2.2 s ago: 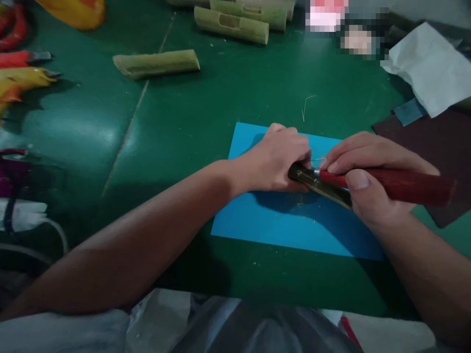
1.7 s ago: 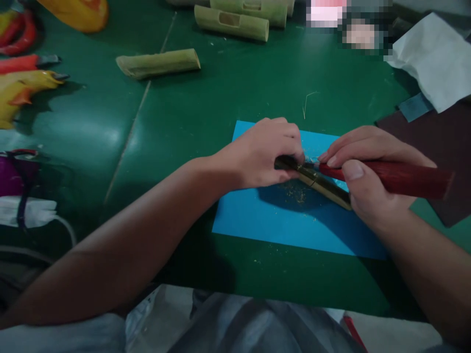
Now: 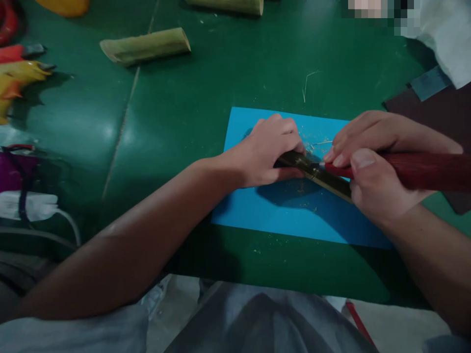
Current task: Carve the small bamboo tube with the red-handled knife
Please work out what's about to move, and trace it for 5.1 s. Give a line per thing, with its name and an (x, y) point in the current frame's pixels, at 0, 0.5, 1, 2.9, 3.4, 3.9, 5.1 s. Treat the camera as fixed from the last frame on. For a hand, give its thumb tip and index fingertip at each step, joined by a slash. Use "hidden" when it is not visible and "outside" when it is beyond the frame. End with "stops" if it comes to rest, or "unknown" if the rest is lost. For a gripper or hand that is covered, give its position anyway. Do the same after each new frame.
red-handled carving knife: hidden hidden (408, 153) (392, 186) (399, 161) (391, 163) hidden

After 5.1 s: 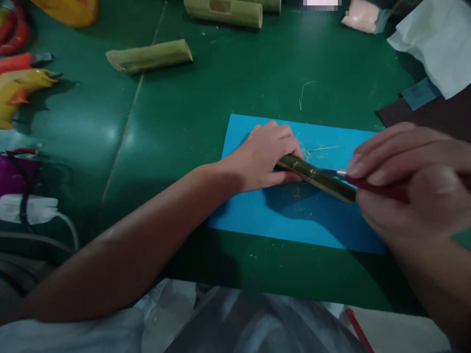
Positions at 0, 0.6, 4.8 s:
small dark green bamboo tube: (311, 174) (310, 174) (309, 154)
left hand: (299, 176)/(295, 166) (299, 178)/(292, 162) (288, 163)/(305, 145)

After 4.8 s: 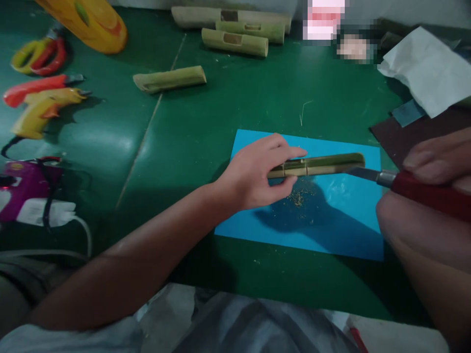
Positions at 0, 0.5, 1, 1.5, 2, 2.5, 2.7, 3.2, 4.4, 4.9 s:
small dark green bamboo tube: (309, 166) (306, 191) (328, 195) (305, 176) (309, 178) (307, 179) (306, 179) (298, 181) (293, 181) (300, 186)
red-handled carving knife: hidden (388, 174) (373, 197) (300, 144) (308, 147) (369, 170) (360, 156) (347, 179) (344, 192) (360, 148)
left hand: (289, 174)/(305, 157) (292, 186)/(316, 157) (315, 200)/(334, 180) (296, 159)/(291, 137) (306, 171)/(300, 144) (302, 176)/(301, 154) (291, 176)/(291, 155) (278, 178)/(277, 170) (286, 183)/(285, 175) (286, 183)/(284, 173)

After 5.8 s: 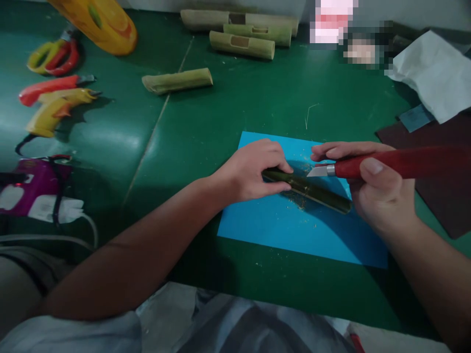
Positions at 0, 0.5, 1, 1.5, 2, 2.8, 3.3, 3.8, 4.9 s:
red-handled carving knife: (383, 165) (382, 164) (377, 175) (366, 175) (358, 179) (361, 179) (362, 182) (358, 177) (363, 183)
left hand: (289, 184)/(288, 175) (288, 184)/(287, 175) (288, 184)/(287, 177) (289, 183)/(290, 180) (291, 182)/(290, 180) (297, 189)/(291, 174) (296, 189)/(291, 177) (297, 188)/(295, 179) (301, 197)/(292, 175)
right hand: (355, 158)/(333, 156) (347, 155)/(334, 155) (319, 178)/(319, 170) (316, 183)/(310, 176) (319, 189)/(315, 198) (323, 198)/(325, 202) (319, 198)/(325, 206) (329, 198)/(327, 199) (332, 193)/(328, 195)

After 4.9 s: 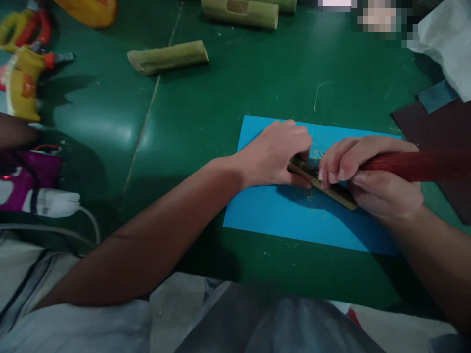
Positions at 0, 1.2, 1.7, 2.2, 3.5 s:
red-handled carving knife: (394, 166) (387, 158) (387, 161) (383, 170) (403, 176)
left hand: (308, 185)/(298, 163) (309, 180)/(302, 158) (310, 179)/(303, 155) (310, 181)/(300, 157) (309, 183)/(300, 161)
right hand: (354, 178)/(347, 182) (337, 174)/(332, 170) (335, 162)/(322, 149) (330, 161)/(320, 159) (342, 162)/(347, 158)

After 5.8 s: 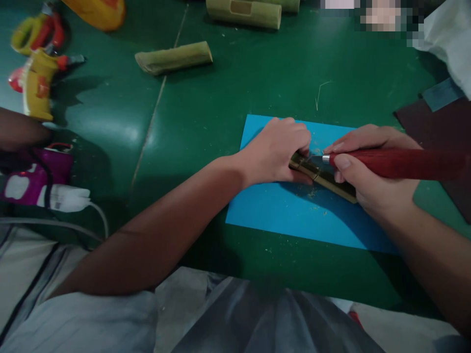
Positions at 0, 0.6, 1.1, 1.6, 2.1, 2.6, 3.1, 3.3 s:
right hand: (328, 157)/(334, 154) (325, 157)/(331, 152) (326, 156)/(333, 155) (339, 156)/(340, 158) (326, 159)/(330, 155) (324, 159)/(330, 161) (339, 156)/(344, 157) (327, 159)/(333, 156)

